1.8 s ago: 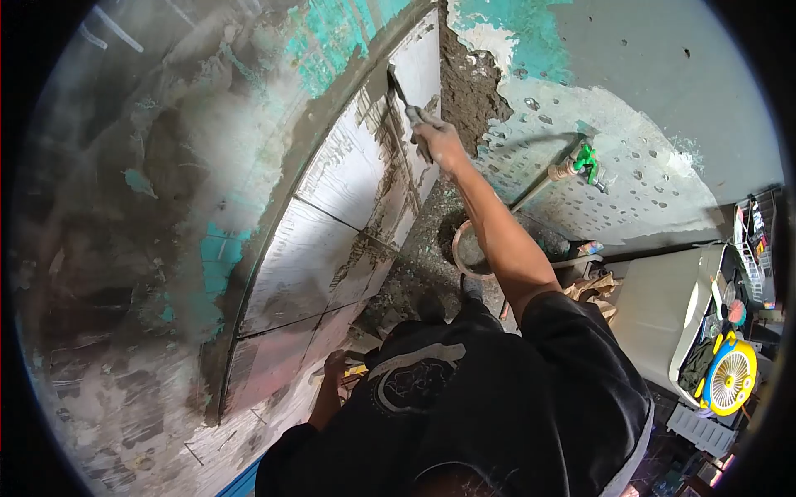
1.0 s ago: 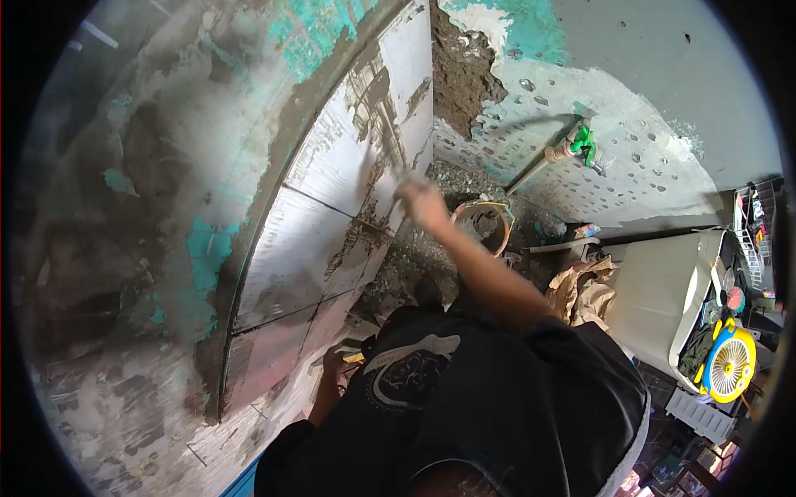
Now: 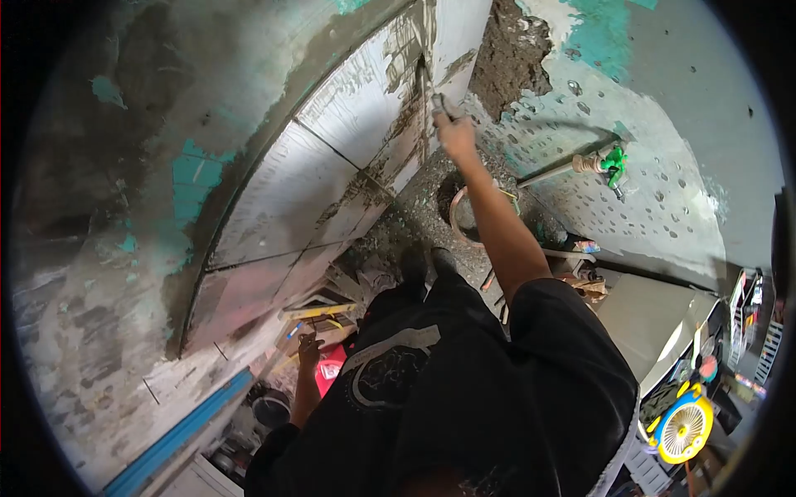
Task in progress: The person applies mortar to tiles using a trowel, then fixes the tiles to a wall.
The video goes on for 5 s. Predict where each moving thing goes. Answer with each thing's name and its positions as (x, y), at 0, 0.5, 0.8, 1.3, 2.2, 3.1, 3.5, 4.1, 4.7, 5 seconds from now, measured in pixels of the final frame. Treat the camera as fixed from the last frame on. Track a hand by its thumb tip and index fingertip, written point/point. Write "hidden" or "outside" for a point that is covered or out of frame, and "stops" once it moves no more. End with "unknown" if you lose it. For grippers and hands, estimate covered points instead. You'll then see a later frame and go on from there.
mortar-covered putty knife trowel: (435, 94) (425, 182) (401, 197) (381, 193) (372, 222) (404, 224) (399, 206) (389, 207) (370, 199) (361, 190)
left hand: (319, 341)/(316, 332) (364, 365)/(361, 354) (374, 385)/(369, 375) (365, 407)/(359, 398) (352, 413)/(345, 405) (379, 411)/(378, 409) (391, 418)/(388, 417) (375, 408)/(376, 403) (366, 408)/(365, 401) (361, 399)/(359, 393)
right hand: (435, 116)/(438, 105) (436, 185)/(428, 190) (411, 197)/(408, 203) (388, 189)/(386, 195) (374, 221)/(369, 226) (407, 221)/(405, 226) (401, 207)/(403, 212) (394, 209)/(393, 212) (380, 200)/(380, 202) (374, 190)/(373, 194)

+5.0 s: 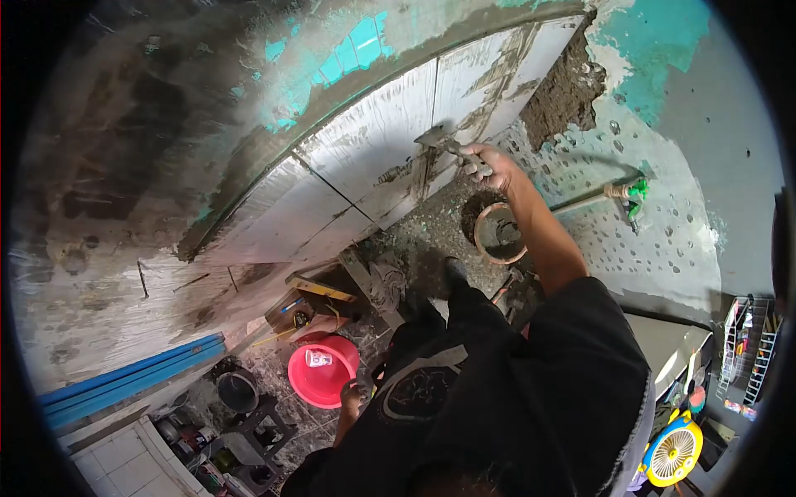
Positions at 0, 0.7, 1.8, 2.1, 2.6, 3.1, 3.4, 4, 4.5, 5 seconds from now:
mortar-covered putty knife trowel: (451, 147) (448, 196) (435, 145) (400, 174) (427, 163) (451, 167) (460, 127) (423, 151) (452, 146) (392, 120)
left hand: (358, 384)/(357, 377) (344, 409)/(336, 398) (341, 383)/(337, 373) (340, 390)/(341, 385) (339, 379)/(338, 370) (340, 383)/(338, 374) (341, 381)/(339, 372) (337, 371)/(336, 360) (340, 375)/(339, 367) (341, 377)/(340, 368)
right hand: (464, 149)/(461, 153) (451, 198)/(449, 202) (418, 166)/(420, 163) (387, 190)/(385, 191) (407, 173)/(406, 177) (455, 171)/(447, 172) (476, 130)/(461, 132) (397, 172)/(402, 160) (459, 148)/(450, 151) (379, 145)/(383, 138)

